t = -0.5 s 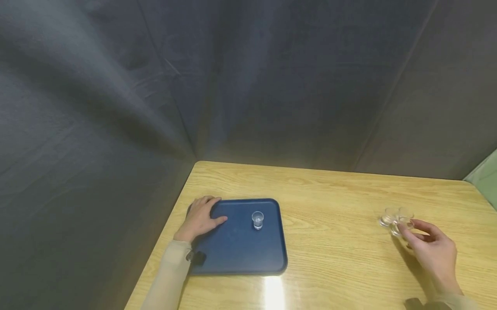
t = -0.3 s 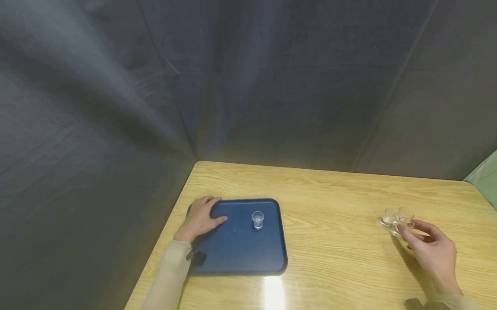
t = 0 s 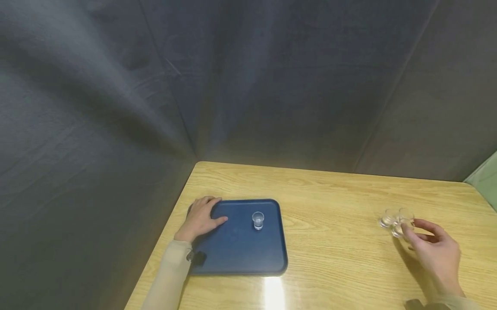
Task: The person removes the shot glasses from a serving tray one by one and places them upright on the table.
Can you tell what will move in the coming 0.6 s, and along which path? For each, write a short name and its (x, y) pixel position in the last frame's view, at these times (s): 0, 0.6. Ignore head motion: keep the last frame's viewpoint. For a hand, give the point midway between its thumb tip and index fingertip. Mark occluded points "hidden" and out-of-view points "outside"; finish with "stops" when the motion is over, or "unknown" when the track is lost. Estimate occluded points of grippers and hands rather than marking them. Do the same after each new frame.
right hand: (412, 225) (400, 217)

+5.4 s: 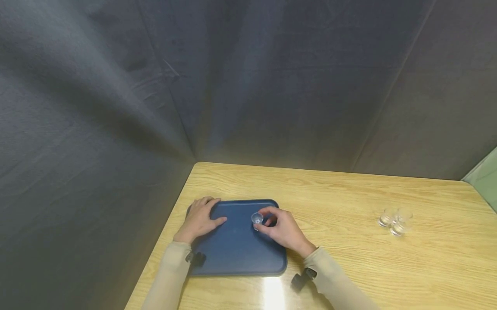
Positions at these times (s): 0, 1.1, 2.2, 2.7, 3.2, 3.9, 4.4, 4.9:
clear shot glass: (257, 221) (264, 219) (286, 220) (295, 220) (308, 220) (327, 218) (347, 219) (364, 223)
right hand: (262, 221) (268, 219) (291, 219) (300, 219) (314, 216) (334, 216) (355, 217) (373, 219)

